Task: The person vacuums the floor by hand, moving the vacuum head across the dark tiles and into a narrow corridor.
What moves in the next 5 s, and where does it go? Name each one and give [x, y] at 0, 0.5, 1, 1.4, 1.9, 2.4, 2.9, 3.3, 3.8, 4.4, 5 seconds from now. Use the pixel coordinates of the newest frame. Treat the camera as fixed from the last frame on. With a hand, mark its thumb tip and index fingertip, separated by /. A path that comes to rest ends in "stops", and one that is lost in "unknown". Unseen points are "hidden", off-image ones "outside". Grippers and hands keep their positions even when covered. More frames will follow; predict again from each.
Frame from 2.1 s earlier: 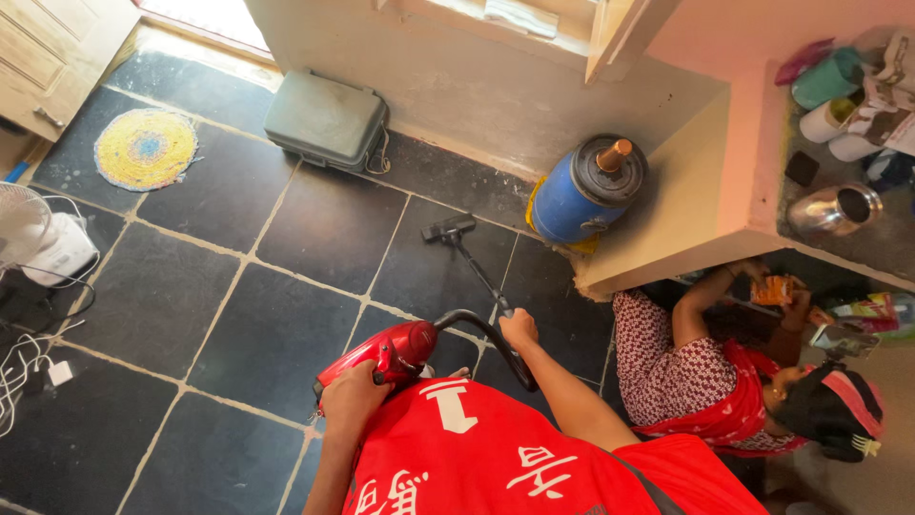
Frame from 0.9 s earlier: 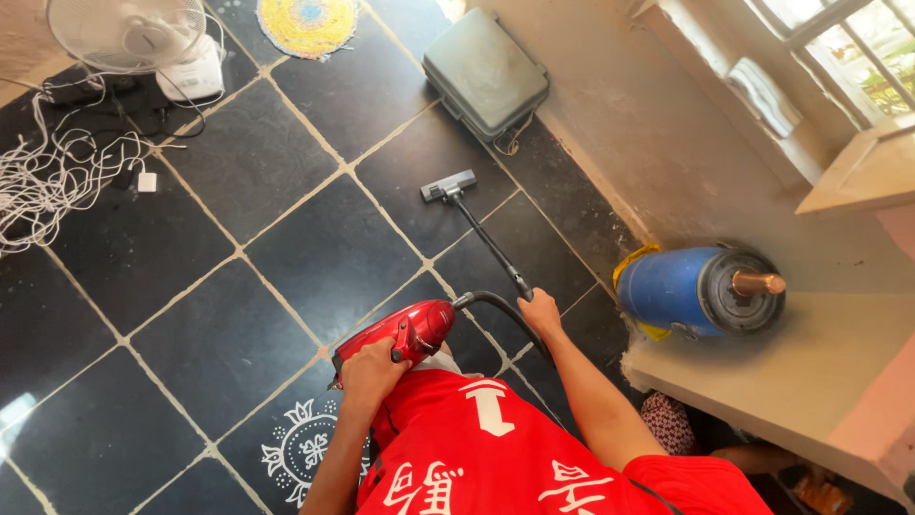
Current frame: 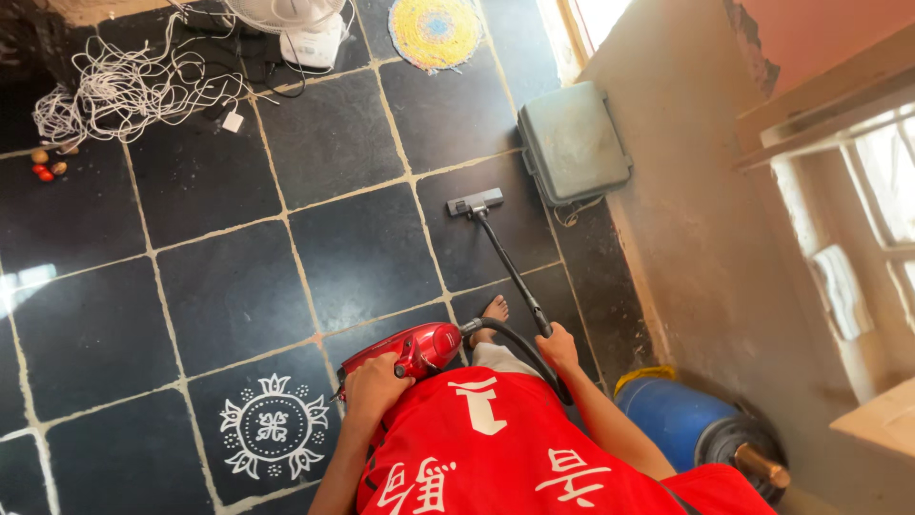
red handheld vacuum cleaner body: [409, 353] [442, 291] [434, 227] [429, 178] [389, 164] [384, 193] [380, 178] [406, 148] [420, 178] [405, 232] [377, 269]
black vacuum wand with floor head: [509, 266] [514, 182] [500, 125] [488, 105] [451, 75] [410, 93] [332, 71] [341, 62] [331, 139] [256, 201] [258, 220]
left hand: [413, 379]/[395, 371] [450, 316]/[434, 310] [447, 246]/[424, 256] [439, 194]/[419, 201] [404, 178]/[386, 190] [403, 205]/[387, 221] [403, 177]/[392, 201] [429, 142]/[421, 167] [444, 165]/[441, 190] [425, 212]/[431, 236] [393, 249]/[395, 274]
right hand: [539, 334]/[547, 336] [546, 232]/[553, 231] [523, 172]/[533, 177] [518, 149]/[534, 160] [484, 112]/[491, 110] [457, 117]/[460, 114] [381, 75]/[376, 79] [396, 53]/[376, 57] [383, 104]/[363, 108] [300, 174]/[284, 173] [321, 189]/[301, 192]

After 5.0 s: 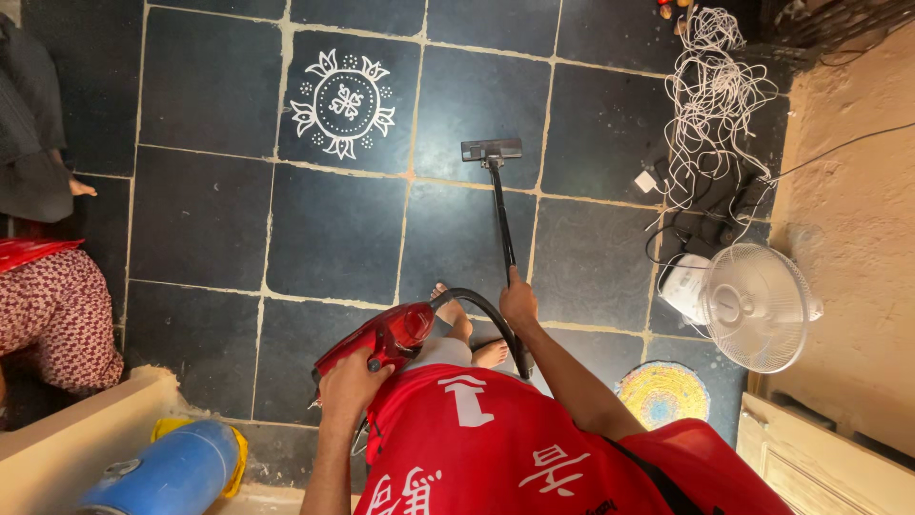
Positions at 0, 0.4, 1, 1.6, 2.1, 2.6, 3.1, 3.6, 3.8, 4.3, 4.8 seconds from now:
red handheld vacuum cleaner body: [382, 339] [370, 305] [362, 333] [377, 328] [342, 352] [242, 329] [166, 342] [139, 354] [108, 330] [42, 248] outside
black vacuum wand with floor head: [503, 215] [502, 152] [467, 152] [432, 121] [383, 131] [323, 98] [264, 135] [227, 102] [203, 100] [135, 37] outside
left hand: [391, 367]/[370, 354] [380, 335]/[356, 322] [379, 353]/[356, 351] [398, 347]/[383, 361] [362, 369]/[351, 387] [258, 351]/[250, 366] [185, 354]/[179, 366] [149, 370]/[150, 389] [120, 344]/[121, 365] [53, 254]/[53, 277] [0, 140]/outside
right hand: [508, 287]/[515, 264] [505, 212]/[514, 194] [479, 213]/[482, 189] [451, 173]/[449, 155] [405, 180]/[405, 168] [346, 141]/[349, 132] [290, 178]/[293, 168] [245, 131]/[249, 124] [221, 136]/[229, 129] [159, 89]/[168, 74] outside

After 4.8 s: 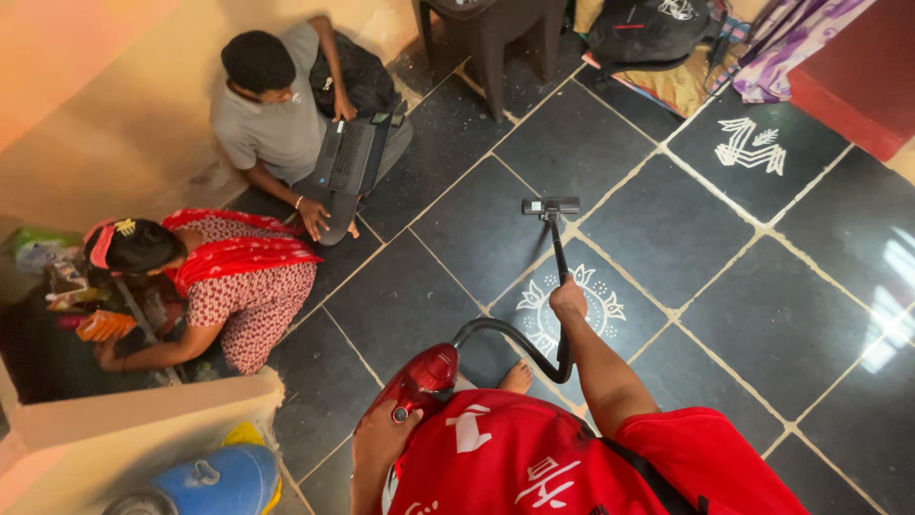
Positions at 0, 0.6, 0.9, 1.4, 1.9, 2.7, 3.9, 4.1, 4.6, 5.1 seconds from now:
red handheld vacuum cleaner body: [416, 386] [484, 276] [509, 216] [525, 167] [605, 133] [774, 73] outside outside outside outside
black vacuum wand with floor head: [558, 248] [652, 224] [686, 200] [679, 158] [755, 165] [893, 168] outside outside outside outside
left hand: [419, 409]/[399, 410] [482, 295]/[460, 297] [508, 233]/[487, 233] [522, 177]/[503, 178] [599, 143]/[578, 139] [766, 82]/[740, 81] outside outside outside outside
right hand: [559, 285]/[565, 274] [640, 266]/[650, 258] [662, 234]/[674, 228] [662, 201]/[674, 193] [731, 204]/[743, 199] [865, 194]/[877, 197] outside outside outside outside

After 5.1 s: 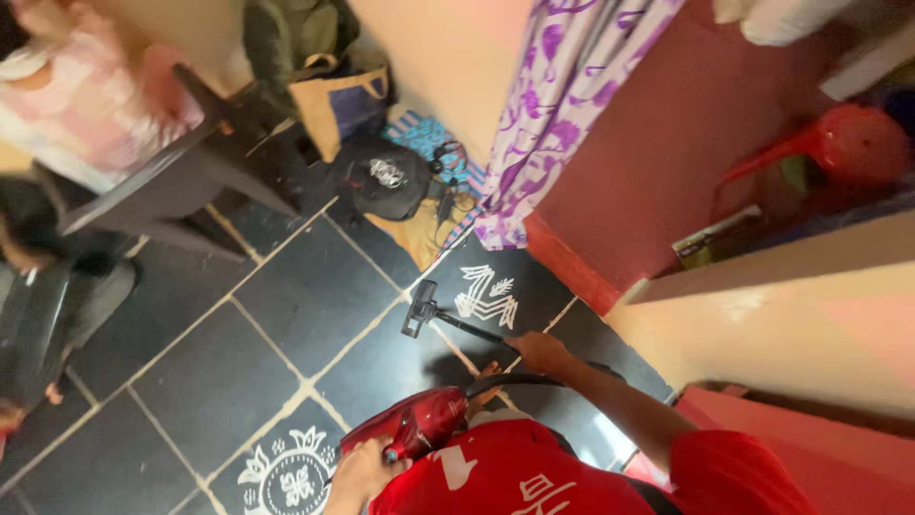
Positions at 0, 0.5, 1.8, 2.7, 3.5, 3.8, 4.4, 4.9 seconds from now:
red handheld vacuum cleaner body: [409, 425] outside outside outside outside outside [517, 495] outside
black vacuum wand with floor head: [469, 328] [402, 412] [408, 428] [319, 465] [270, 492] [265, 497] [346, 472] outside
left hand: [408, 463]/[393, 440] outside outside outside outside outside [534, 478]/[537, 496] [541, 497]/[550, 504]
right hand: [525, 359]/[508, 343] [469, 405]/[442, 396] [455, 388]/[432, 385] [373, 430]/[353, 418] [312, 442]/[293, 441] [303, 444]/[286, 448] [380, 406]/[360, 415] [371, 459]/[353, 469]

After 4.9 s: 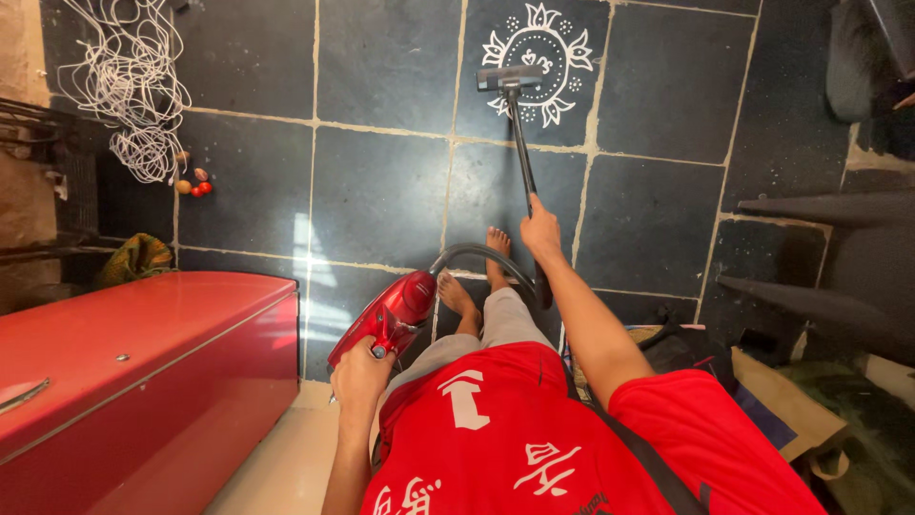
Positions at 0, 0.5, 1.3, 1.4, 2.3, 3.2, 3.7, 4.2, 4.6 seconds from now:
red handheld vacuum cleaner body: [387, 322] [401, 310] [386, 348] [391, 347] [431, 307] [440, 299] [448, 320] [444, 309] [471, 285]
black vacuum wand with floor head: [522, 147] [518, 70] [520, 179] [527, 186] [573, 109] [592, 135] [600, 183] [606, 141] [623, 82]
left hand: [391, 353]/[378, 347] [407, 335]/[392, 350] [387, 375]/[373, 383] [391, 375]/[375, 380] [433, 338]/[416, 350] [448, 330]/[423, 332] [451, 351]/[425, 338] [450, 341]/[419, 329] [472, 318]/[450, 320]
right hand: [529, 217]/[535, 193] [528, 125]/[528, 109] [530, 249]/[537, 225] [535, 256]/[545, 233] [572, 174]/[581, 155] [591, 203]/[601, 183] [601, 252]/[614, 231] [600, 206]/[611, 188] [620, 141]/[629, 123]

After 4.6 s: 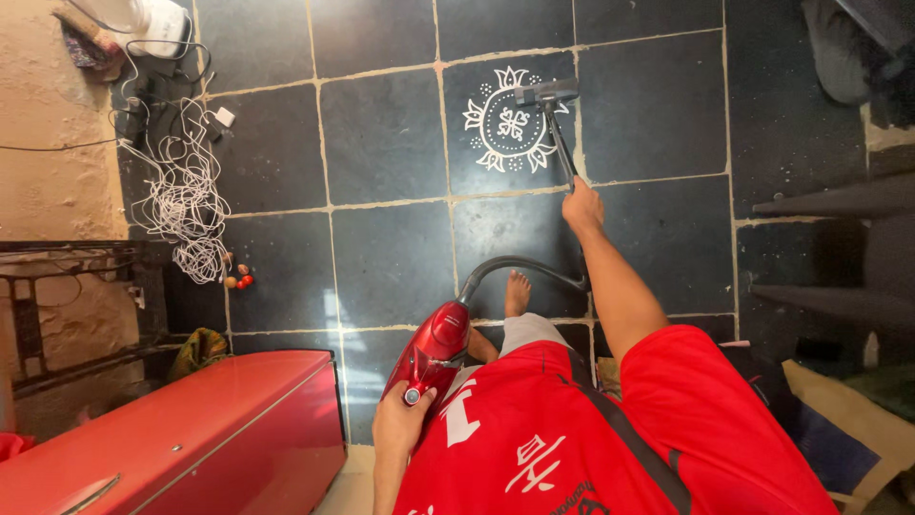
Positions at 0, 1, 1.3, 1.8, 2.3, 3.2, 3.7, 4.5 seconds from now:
red handheld vacuum cleaner body: [430, 358] [436, 327] [440, 279] [431, 175] [408, 70] [430, 54] [435, 5] [453, 14]
black vacuum wand with floor head: [560, 143] [568, 172] [574, 141] [570, 52] outside outside outside outside
left hand: [432, 389]/[415, 393] [443, 356]/[421, 348] [449, 312]/[425, 305] [435, 203]/[413, 201] [409, 95]/[389, 99] [425, 75]/[401, 70] [429, 23]/[404, 27] [450, 32]/[429, 41]
right hand: [570, 194]/[577, 176] [583, 233]/[587, 206] [587, 196]/[590, 172] [584, 110]/[585, 91] [573, 43]/[578, 24] outside outside outside

